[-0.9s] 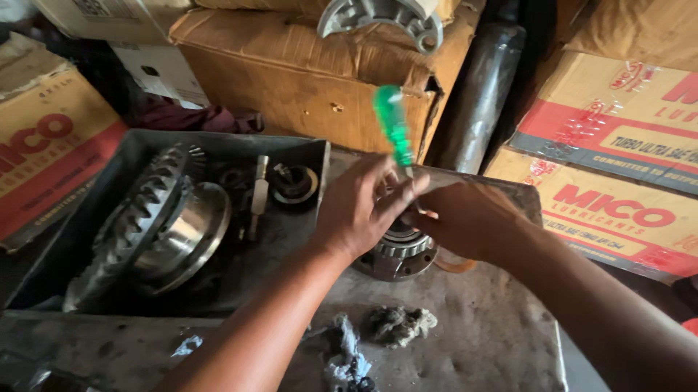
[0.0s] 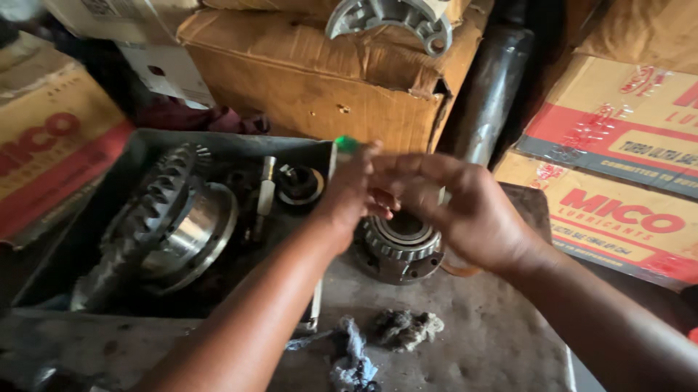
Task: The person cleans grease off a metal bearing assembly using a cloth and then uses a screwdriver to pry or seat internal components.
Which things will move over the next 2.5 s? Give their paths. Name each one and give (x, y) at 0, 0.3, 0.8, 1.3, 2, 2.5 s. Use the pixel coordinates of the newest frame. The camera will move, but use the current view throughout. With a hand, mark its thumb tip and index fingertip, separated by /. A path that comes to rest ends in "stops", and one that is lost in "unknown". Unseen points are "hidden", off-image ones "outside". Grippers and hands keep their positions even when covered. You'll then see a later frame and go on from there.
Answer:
green-handled screwdriver: (390, 179) (488, 115) (463, 134) (460, 149) (447, 161) (460, 144)
left hand: (373, 142)/(397, 173) (419, 190)/(393, 201) (418, 258)/(397, 183) (381, 199)/(374, 196) (373, 197)/(371, 195) (373, 197)/(370, 194)
right hand: (403, 196)/(388, 170) (504, 97)/(483, 117) (448, 151)/(462, 163) (448, 164)/(454, 169) (443, 165)/(445, 169) (443, 150)/(448, 172)

